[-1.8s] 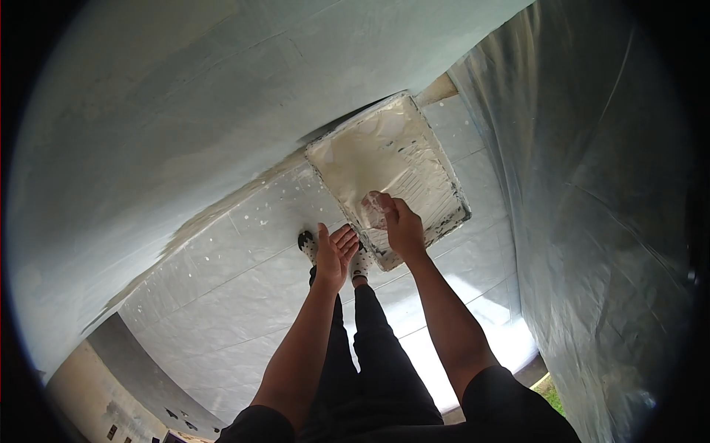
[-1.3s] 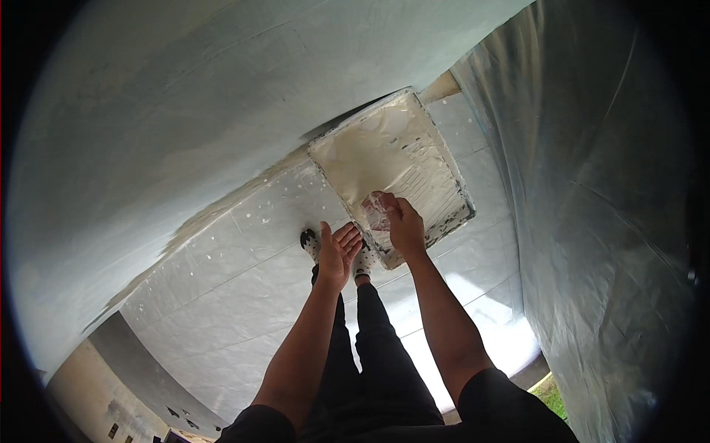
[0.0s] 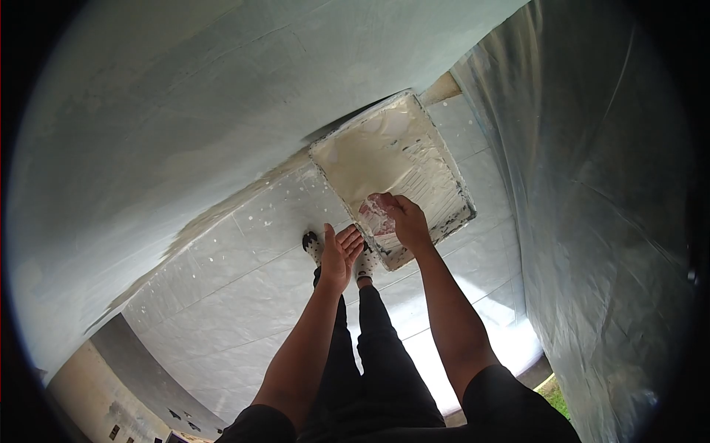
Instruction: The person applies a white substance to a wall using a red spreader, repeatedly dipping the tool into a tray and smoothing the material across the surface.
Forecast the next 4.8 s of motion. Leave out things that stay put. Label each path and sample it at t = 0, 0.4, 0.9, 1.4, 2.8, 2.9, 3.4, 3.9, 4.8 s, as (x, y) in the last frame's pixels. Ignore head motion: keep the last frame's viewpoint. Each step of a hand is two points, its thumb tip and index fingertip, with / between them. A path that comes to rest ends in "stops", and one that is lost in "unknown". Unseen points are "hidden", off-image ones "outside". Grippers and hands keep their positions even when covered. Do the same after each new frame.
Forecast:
red plastic spreader: (378, 214) (376, 212) (390, 221) (513, 281) hidden hidden hidden hidden hidden
right hand: (391, 208)/(387, 202) (389, 204)/(386, 201) (411, 221)/(402, 211) (565, 294)/(527, 233) unknown

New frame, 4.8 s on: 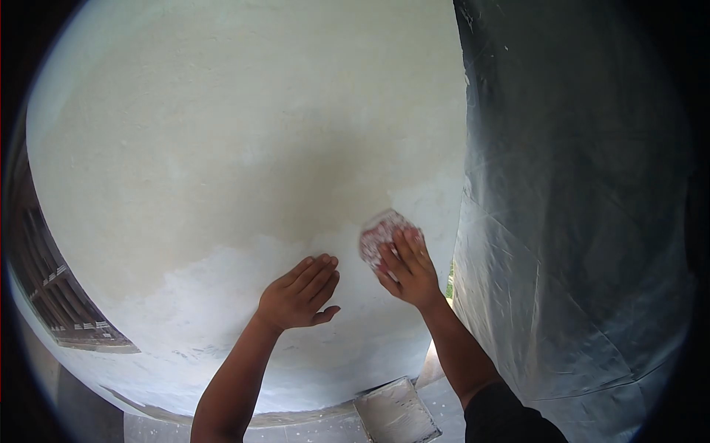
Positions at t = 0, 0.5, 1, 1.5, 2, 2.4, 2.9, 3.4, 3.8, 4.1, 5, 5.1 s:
red plastic spreader: (387, 239) (399, 242) (394, 231) (381, 225) (405, 225) (428, 213) (397, 216) (414, 204) (414, 205) (418, 201) (435, 220) (424, 217)
right hand: (377, 269)/(380, 244) (387, 273)/(394, 246) (383, 265)/(389, 238) (372, 263)/(376, 236) (426, 240)/(418, 231) (443, 211)/(437, 207) (425, 215)/(420, 207) (435, 204)/(430, 199) (436, 203)/(430, 200) (435, 204)/(431, 202) (449, 221)/(443, 215) (442, 220)/(437, 213)

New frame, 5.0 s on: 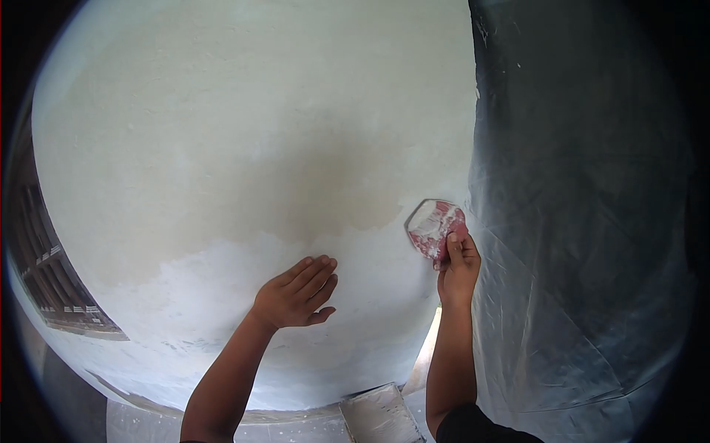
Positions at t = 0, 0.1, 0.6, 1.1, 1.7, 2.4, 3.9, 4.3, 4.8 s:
red plastic spreader: (436, 229) (426, 225) (399, 224) (431, 235) (391, 212) (401, 220) (382, 201) (387, 201) (442, 204)
right hand: (450, 231)/(445, 224) (443, 230)/(439, 223) (423, 230)/(419, 226) (443, 238)/(438, 235) (419, 218)/(414, 216) (424, 225)/(419, 220) (412, 209)/(418, 198) (421, 206)/(426, 200) (452, 212)/(457, 209)

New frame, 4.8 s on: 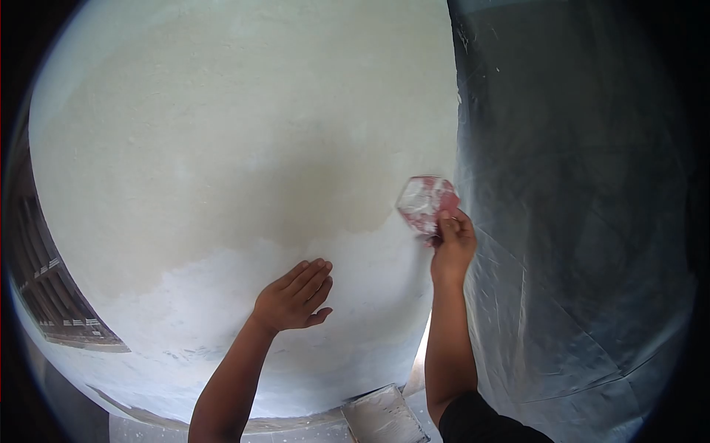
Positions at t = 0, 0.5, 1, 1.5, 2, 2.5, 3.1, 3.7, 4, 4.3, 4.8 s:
red plastic spreader: (428, 205) (409, 205) (378, 216) (391, 228) (399, 384) outside (381, 427) (373, 434) (376, 437) (380, 434) (406, 385)
left hand: (330, 303)/(326, 282) (329, 304)/(325, 282) (329, 303)/(325, 282) (328, 305)/(328, 283) (330, 383)/(323, 356) outside (345, 432)/(359, 440) (345, 433)/(359, 441) (342, 435)/(356, 442) (326, 438)/(341, 442) (339, 406)/(340, 382)
right hand: (438, 212)/(443, 209) (429, 215)/(434, 210) (406, 224)/(412, 218) (408, 237)/(414, 233) (407, 394)/(411, 382) outside (387, 426)/(390, 426) (379, 432)/(380, 432) (381, 435)/(379, 435) (388, 438)/(387, 431) (426, 391)/(414, 381)

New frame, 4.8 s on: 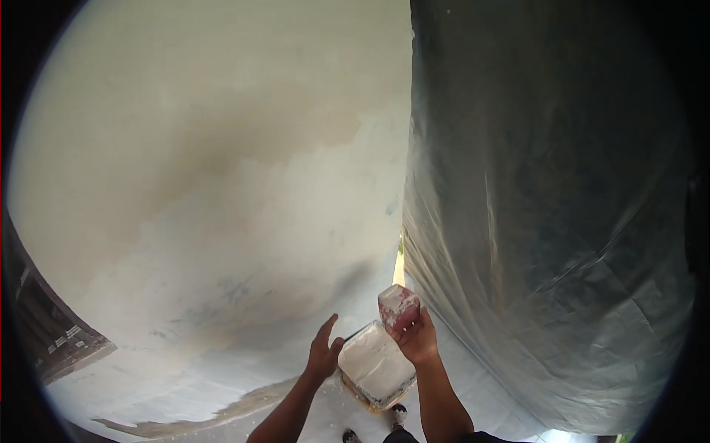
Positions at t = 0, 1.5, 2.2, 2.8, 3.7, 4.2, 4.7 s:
red plastic spreader: (399, 308) (372, 95) (387, 121) (372, 95) (383, 125) (384, 125) (384, 130)
left hand: (341, 340)/(334, 318) (352, 209)/(352, 184) stops
right hand: (420, 310)/(406, 303) (362, 126)/(373, 98) (376, 146)/(387, 121) (362, 128)/(374, 98) (374, 154)/(383, 128) stops

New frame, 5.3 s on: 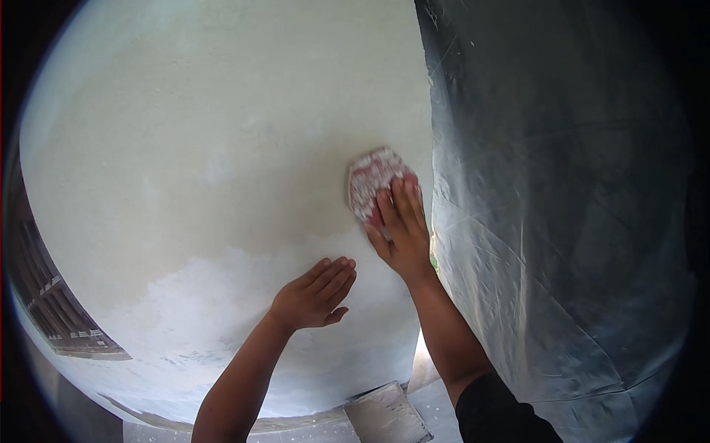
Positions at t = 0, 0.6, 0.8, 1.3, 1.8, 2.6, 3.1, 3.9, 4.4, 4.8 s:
red plastic spreader: (380, 186) (365, 189) (390, 217) (393, 214) (392, 202) (386, 208) (385, 225) (395, 289) (383, 407) (386, 432)
left hand: (345, 304)/(351, 274) (344, 305)/(350, 275) (345, 305)/(350, 275) (345, 304)/(351, 275) (345, 304)/(351, 274) (346, 303)/(352, 273) (346, 302)/(351, 273) (345, 305)/(351, 273) (326, 416)/(318, 395) (318, 433)/(331, 432)
right hand: (367, 226)/(380, 194) (360, 230)/(366, 197) (375, 247)/(384, 219) (379, 246)/(390, 216) (379, 236)/(389, 205) (378, 243)/(386, 215) (377, 255)/(383, 228) (395, 320)/(404, 295) (401, 413)/(395, 405) (393, 438)/(394, 431)

